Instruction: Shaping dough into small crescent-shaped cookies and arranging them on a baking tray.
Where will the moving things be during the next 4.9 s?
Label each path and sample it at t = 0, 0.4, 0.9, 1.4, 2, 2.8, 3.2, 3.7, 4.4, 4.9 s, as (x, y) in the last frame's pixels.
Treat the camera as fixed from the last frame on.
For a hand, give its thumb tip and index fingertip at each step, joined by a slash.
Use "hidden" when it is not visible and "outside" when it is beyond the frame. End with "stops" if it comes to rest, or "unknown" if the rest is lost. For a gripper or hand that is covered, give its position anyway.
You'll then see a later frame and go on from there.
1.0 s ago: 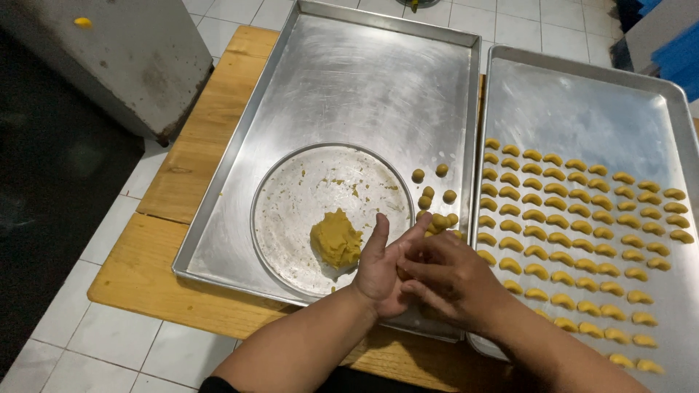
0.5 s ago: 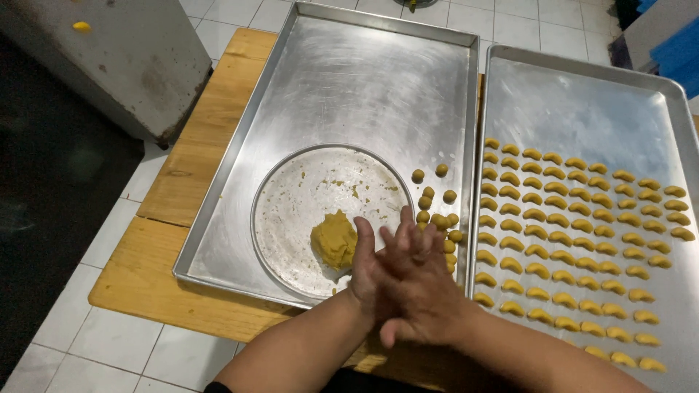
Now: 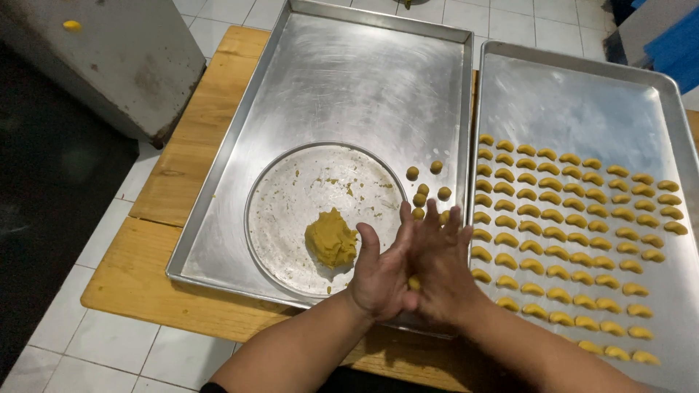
small yellow dough ball: (414, 283) (452, 232) hidden hidden hidden hidden hidden hidden hidden hidden
small yellow dough ball: hidden hidden hidden hidden (371, 231) hidden hidden hidden hidden (403, 276)
left hand: (359, 227)/(424, 202) (337, 229)/(388, 188) (235, 203)/(274, 164) (256, 198)/(290, 167) (322, 197)/(338, 175) (326, 200)/(387, 188) (345, 254)/(395, 212) (351, 216)/(415, 212) (362, 225)/(435, 218) (351, 211)/(432, 215)
right hand: (406, 308)/(418, 225) (481, 233)/(477, 160) (353, 262)/(342, 246) (351, 252)/(345, 243) (374, 226)/(370, 219) (344, 286)/(337, 204) (366, 285)/(377, 192) (359, 344)/(355, 253) (391, 256)/(413, 188) (427, 253)/(412, 219)

